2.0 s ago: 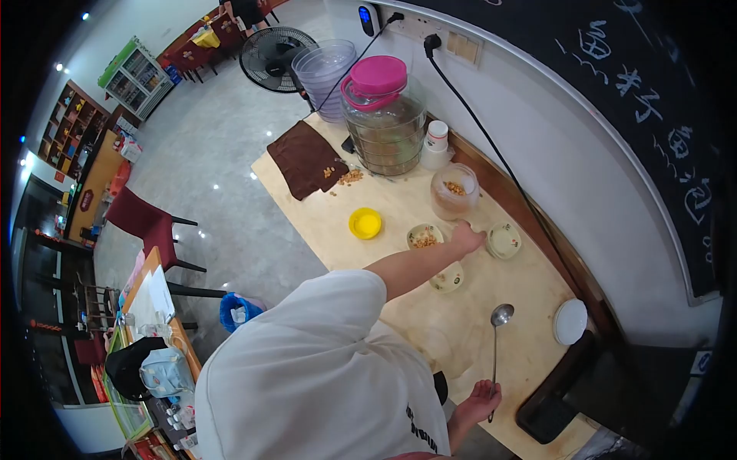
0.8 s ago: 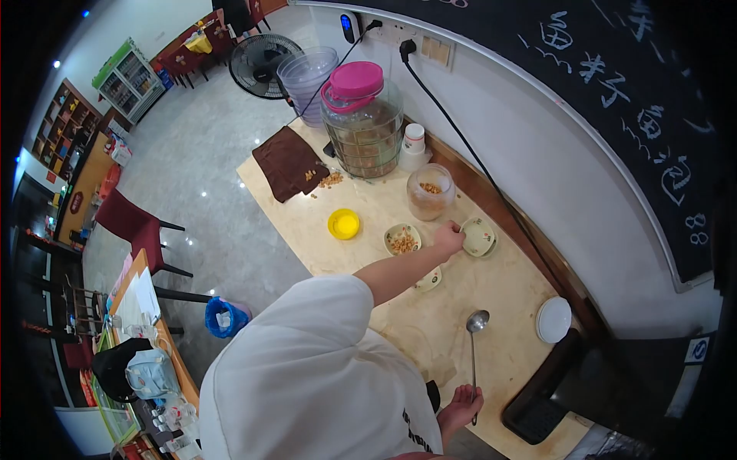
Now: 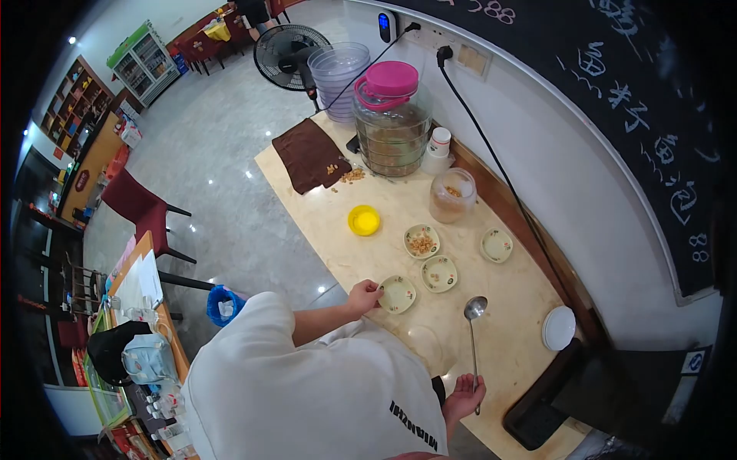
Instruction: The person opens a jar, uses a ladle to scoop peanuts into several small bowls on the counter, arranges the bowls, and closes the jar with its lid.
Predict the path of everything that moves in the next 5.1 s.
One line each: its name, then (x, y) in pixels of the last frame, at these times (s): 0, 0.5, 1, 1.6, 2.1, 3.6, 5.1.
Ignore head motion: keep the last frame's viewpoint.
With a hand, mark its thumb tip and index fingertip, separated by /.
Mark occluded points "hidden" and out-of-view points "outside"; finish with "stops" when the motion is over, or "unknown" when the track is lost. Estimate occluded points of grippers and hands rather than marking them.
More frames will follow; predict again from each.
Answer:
long-handled steel ladle: (473, 344) (465, 348) (471, 335) (479, 267) (446, 196) (465, 236) (443, 332)
left hand: (382, 291)/(381, 290) (389, 281)/(388, 279) (359, 250)/(355, 248) (357, 243)/(352, 231) (355, 241)/(349, 230) (355, 241)/(350, 230) (389, 277)/(388, 269)
right hand: (484, 385)/(479, 377) (473, 392)/(468, 381) (474, 382)/(469, 367) (460, 319)/(474, 307) (453, 225)/(451, 209) (498, 268)/(489, 266) (441, 382)/(440, 370)

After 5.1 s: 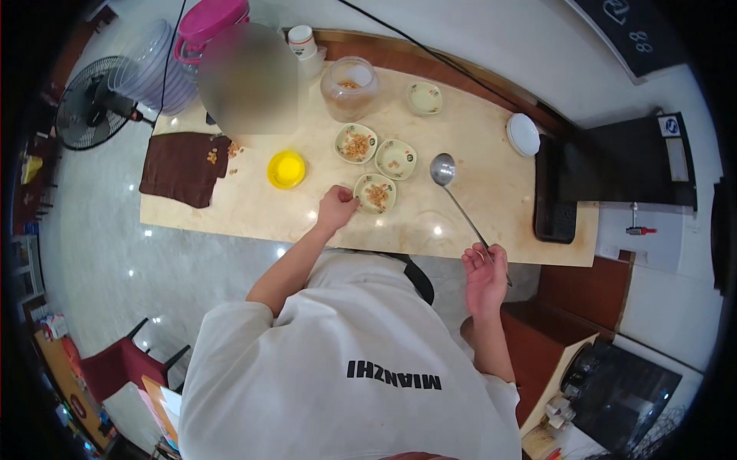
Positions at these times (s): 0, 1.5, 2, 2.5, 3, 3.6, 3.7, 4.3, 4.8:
long-handled steel ladle: (463, 212) (565, 248) (529, 251) (542, 239) (537, 240) (524, 218) (518, 216) (505, 222) (411, 80)
small pale green patterned bowl: (374, 193) (352, 190) stops
small pale green patterned bowl: (423, 98) (423, 98) (423, 98) (421, 97) (444, 179) (396, 200) stops
left hand: (355, 200)/(347, 194) (411, 142)/(401, 135) (407, 106)/(391, 101) (410, 106)/(400, 101) (428, 190)/(421, 185) (383, 211)/(376, 211) (380, 208)/(374, 209) (261, 191)/(251, 196) (257, 183)/(241, 190)
right hand: (501, 254)/(489, 245) (538, 239)/(529, 250) (513, 260)/(512, 274) (516, 259)/(518, 272) (511, 259)/(513, 272) (503, 246)/(500, 253) (502, 247)/(494, 249) (506, 242)/(504, 222) (437, 108)/(429, 109)

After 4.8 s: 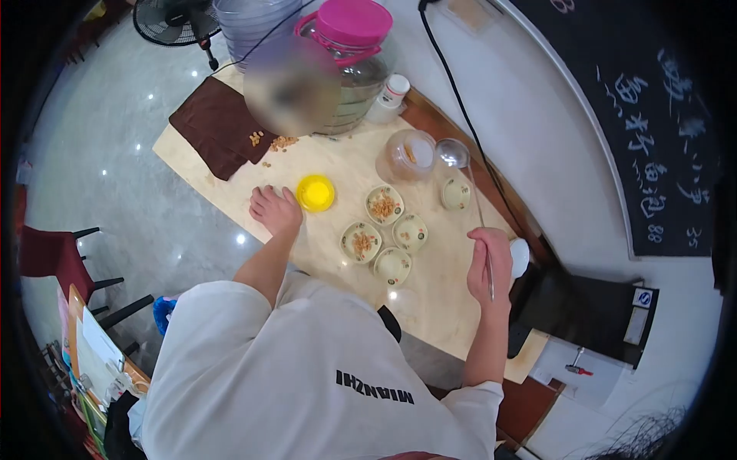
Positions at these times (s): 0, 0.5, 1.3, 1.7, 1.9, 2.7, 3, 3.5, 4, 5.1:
long-handled steel ladle: (479, 207) (419, 161) (450, 166) (467, 237) (439, 291) (428, 307) (448, 326) (488, 339) (499, 363) (492, 349)
small pale green patterned bowl: (455, 193) (455, 193) (455, 193) (455, 193) (455, 193) (455, 193) (455, 193) (455, 193) (452, 190) (435, 267)
left hand: (285, 191)/(268, 187) (285, 189)/(267, 186) (286, 189)/(268, 186) (288, 191)/(270, 187) (288, 191)/(269, 187) (380, 199)/(374, 177) (402, 200)/(394, 178) (444, 212)/(435, 202) (443, 195)/(435, 187) (424, 270)/(418, 263)
right hand: (484, 239)/(479, 236) (419, 162)/(417, 158) (482, 165)/(470, 166) (497, 264)/(485, 254) (456, 319)/(451, 309) (417, 339)/(422, 330) (451, 351)/(448, 342) (491, 364)/(489, 358) (501, 387)/(496, 381) (499, 370)/(494, 365)

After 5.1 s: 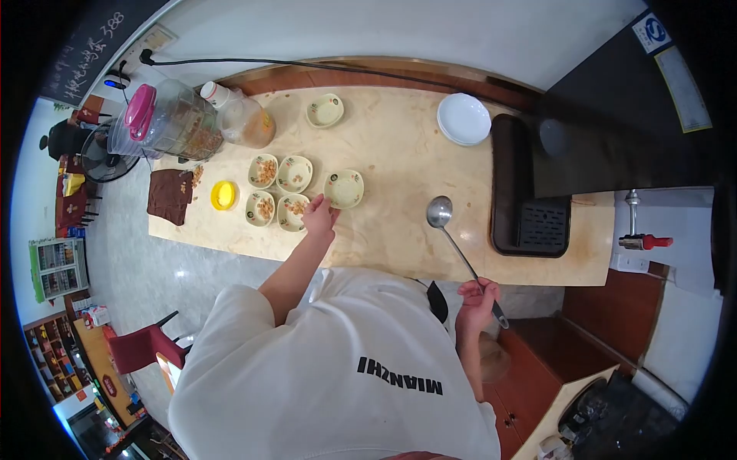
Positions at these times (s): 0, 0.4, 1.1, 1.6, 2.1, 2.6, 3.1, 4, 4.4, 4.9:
long-handled steel ladle: (463, 255) (459, 256) (381, 200) (214, 133) (210, 128) (212, 120) (230, 100) (317, 213) (346, 211) (416, 237)
left hand: (329, 199)/(325, 195) (328, 198)/(325, 198) (210, 221)/(206, 228) (209, 215)/(198, 225) (209, 214)/(199, 224) (209, 214)/(199, 224) (208, 214)/(198, 224) (211, 213)/(200, 224) (212, 211)/(201, 217) (293, 129)/(287, 129)
right hand: (492, 285)/(481, 279) (488, 284)/(476, 280) (411, 242)/(401, 226) (234, 159)/(217, 151) (219, 133)/(214, 132) (206, 114)/(216, 117) (230, 78)/(235, 87) (323, 245)/(315, 231) (349, 243)/(350, 229) (424, 273)/(425, 259)

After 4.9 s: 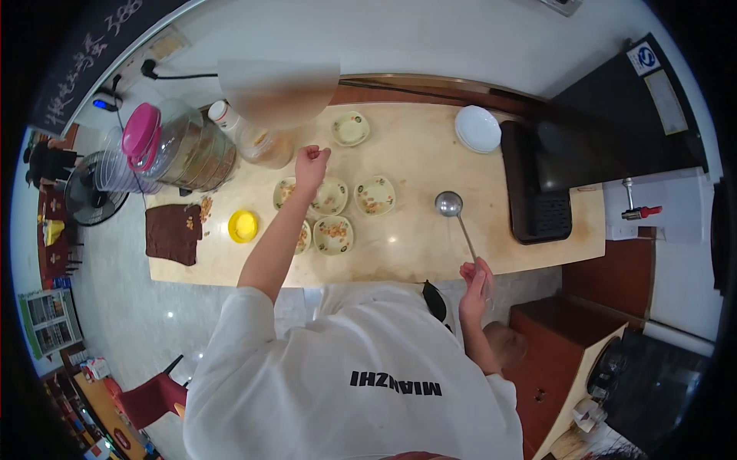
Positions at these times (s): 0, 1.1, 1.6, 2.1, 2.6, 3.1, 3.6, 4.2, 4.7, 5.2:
long-handled steel ladle: (469, 240) (491, 235) (486, 228) (476, 230) (351, 184) (235, 149) (250, 126) (260, 117) (413, 225) (419, 263)
small pale green patterned bowl: (350, 129) (384, 232) (386, 244) (383, 238) stops
left hand: (328, 150)/(317, 150) (368, 233)/(371, 231) (373, 247)/(374, 246) (362, 254)/(361, 253) (226, 246)/(225, 252) (226, 243)/(222, 248) (225, 244)/(221, 248) (227, 243)/(223, 247) (230, 251)/(225, 253) (293, 190)/(287, 187)
right hand: (483, 271)/(478, 258) (511, 256)/(504, 248) (513, 254)/(502, 243) (499, 259)/(490, 247) (382, 222)/(372, 207) (242, 155)/(239, 149) (245, 119)/(252, 124) (269, 94)/(272, 102) (448, 236)/(438, 231) (436, 293)/(428, 284)

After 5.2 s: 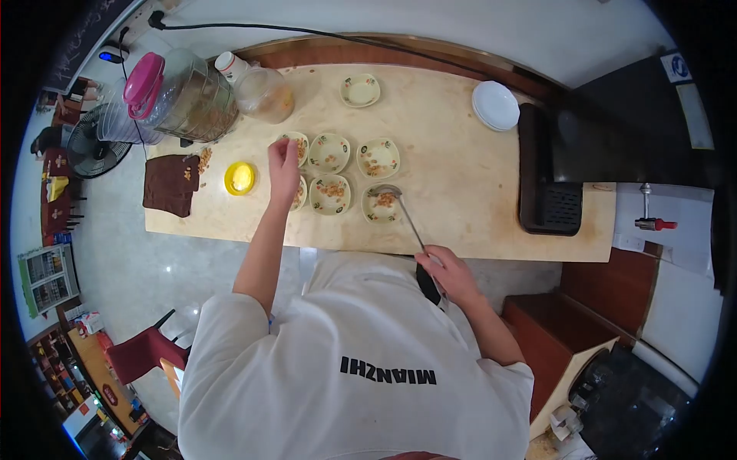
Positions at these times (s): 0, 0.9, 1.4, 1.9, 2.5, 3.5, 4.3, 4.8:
long-handled steel ladle: (416, 233) (505, 237) (483, 180) (258, 94) (237, 94) (270, 96) (502, 213) (525, 214)
small pale green patterned bowl: (360, 90) (358, 91) (311, 145) (242, 155) (256, 119) (260, 129) (432, 184) (438, 168)
left hand: (292, 143)/(286, 140) (352, 101)/(337, 100) (297, 150)/(305, 140) (233, 159)/(244, 148) (242, 116)/(253, 119) (241, 127)/(261, 118) (417, 184)/(429, 177) (433, 170)/(424, 166)
right hand: (429, 268)/(422, 257) (525, 271)/(517, 259) (508, 215)/(501, 203) (286, 114)/(270, 107) (245, 101)/(243, 99) (295, 106)/(298, 108) (505, 259)/(500, 243) (537, 255)/(531, 241)

